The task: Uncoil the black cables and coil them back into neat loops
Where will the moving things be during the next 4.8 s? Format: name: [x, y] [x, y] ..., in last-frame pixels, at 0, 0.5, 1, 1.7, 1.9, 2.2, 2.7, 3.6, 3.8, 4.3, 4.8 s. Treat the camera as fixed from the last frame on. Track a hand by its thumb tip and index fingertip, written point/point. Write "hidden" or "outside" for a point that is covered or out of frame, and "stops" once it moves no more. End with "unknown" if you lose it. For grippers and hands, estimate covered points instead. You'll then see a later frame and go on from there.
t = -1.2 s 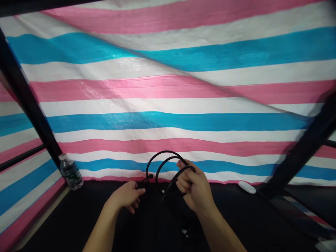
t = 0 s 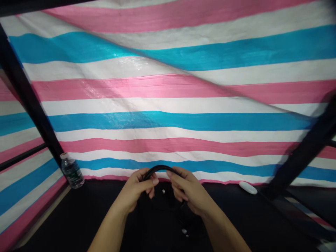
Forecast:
black cable: [160, 169] [156, 157] [151, 159] [162, 158] [155, 159] [153, 159] [140, 179] [130, 197] [130, 198] [127, 198] [133, 195]
left hand: [160, 180]/[156, 180] [149, 166]/[139, 184] [144, 170]/[133, 179] [156, 171]/[149, 179] [149, 167]/[142, 178] [147, 165]/[142, 172] [133, 187]/[134, 197] [120, 193]/[114, 192] [120, 196]/[117, 189] [120, 187]/[121, 193] [129, 201]/[130, 197]
right hand: [165, 171]/[168, 179] [164, 168]/[169, 179] [159, 186]/[156, 176] [174, 167]/[184, 181] [166, 171]/[174, 183] [167, 169]/[173, 187] [149, 181]/[151, 192] [139, 198]/[140, 192] [139, 197]/[138, 197] [138, 202]/[138, 195] [142, 198]/[142, 192]

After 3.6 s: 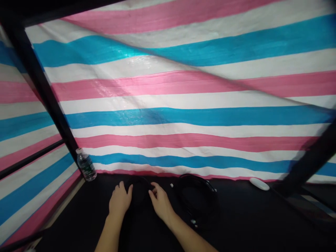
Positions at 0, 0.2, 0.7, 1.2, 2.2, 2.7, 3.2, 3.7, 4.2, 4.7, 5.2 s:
left hand: [130, 185]/[124, 185] [130, 188]/[127, 183] [131, 180]/[131, 185] [139, 193]/[140, 189] [141, 210]/[147, 198] [138, 207]/[147, 196] [127, 193]/[125, 188] [129, 183]/[129, 190] [132, 192]/[130, 190] [125, 185]/[126, 182] [125, 186]/[123, 183]
right hand: [149, 191]/[149, 185] [148, 190]/[148, 190] [148, 194]/[148, 188] [151, 190]/[151, 185] [155, 189]/[153, 185] [152, 201]/[143, 194] [147, 197]/[145, 200] [148, 197]/[147, 184] [145, 195]/[148, 183] [156, 198]/[153, 190] [150, 201]/[149, 196]

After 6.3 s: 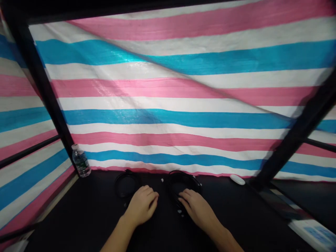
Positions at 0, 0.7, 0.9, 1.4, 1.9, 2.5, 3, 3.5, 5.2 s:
black cable: [184, 182] [184, 180] [181, 185] [182, 182] [184, 179] [180, 142] [192, 155] [178, 160] [130, 240]
left hand: [156, 198]/[160, 200] [164, 203]/[169, 195] [166, 209]/[171, 193] [169, 193]/[176, 193] [175, 173]/[178, 173] [168, 140]/[169, 138] [192, 174]/[189, 171] [164, 168]/[164, 181] [65, 241]/outside
right hand: [181, 198]/[178, 198] [193, 192]/[189, 191] [191, 191]/[187, 191] [196, 186]/[195, 189] [199, 184]/[196, 179] [195, 185]/[196, 176] [210, 160]/[213, 158] [171, 241]/[167, 190] [173, 227]/[178, 243]

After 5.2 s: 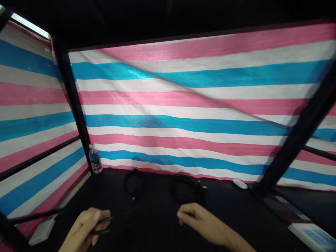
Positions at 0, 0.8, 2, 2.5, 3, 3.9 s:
black cable: [142, 218] [178, 244] [196, 164] [192, 160] [188, 156] [165, 204]
left hand: [100, 206]/[107, 229] [167, 246]/outside [89, 174]/[88, 175] unknown

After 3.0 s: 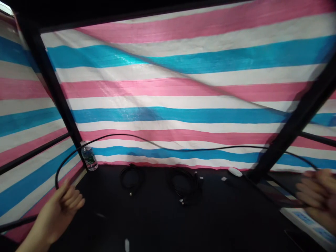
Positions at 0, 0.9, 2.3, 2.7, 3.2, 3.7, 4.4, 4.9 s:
black cable: [184, 150] [161, 201] [157, 172] [171, 168] [159, 167] [164, 164] [170, 177] [171, 185]
left hand: [73, 176]/[62, 202] [96, 194]/[87, 221] [142, 169]/[138, 184] [152, 196]/[143, 208] [111, 174]/[108, 187] [150, 166]/[146, 178] [165, 178]/[164, 188] [154, 176]/[156, 187]
right hand: [309, 168]/[313, 182] [238, 189]/[232, 196] [172, 185]/[168, 174] [183, 165]/[184, 168] [198, 180]/[202, 191] [173, 172]/[174, 181] [182, 174]/[174, 175] [172, 174]/[169, 178]

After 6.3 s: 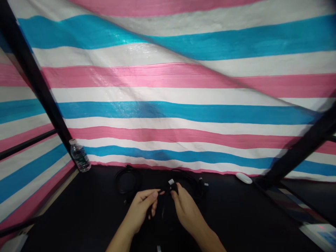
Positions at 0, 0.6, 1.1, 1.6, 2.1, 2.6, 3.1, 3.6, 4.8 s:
black cable: [165, 200] [183, 197] [159, 211] [189, 201] [171, 199] [158, 208] [162, 212] [159, 205] [153, 195]
left hand: [158, 190]/[164, 198] [146, 184]/[148, 184] [162, 201]/[162, 211] outside/[169, 236] [150, 192]/[156, 196] [156, 190]/[167, 219] [165, 199]/[153, 219] [148, 183]/[146, 195] [141, 182]/[140, 187]
right hand: [172, 190]/[168, 190] [190, 177]/[182, 182] [166, 207]/[161, 207] [181, 179]/[184, 193] [172, 185]/[178, 193] [171, 200]/[163, 192] [164, 210]/[163, 213] [162, 194]/[164, 206] [161, 189]/[155, 198]

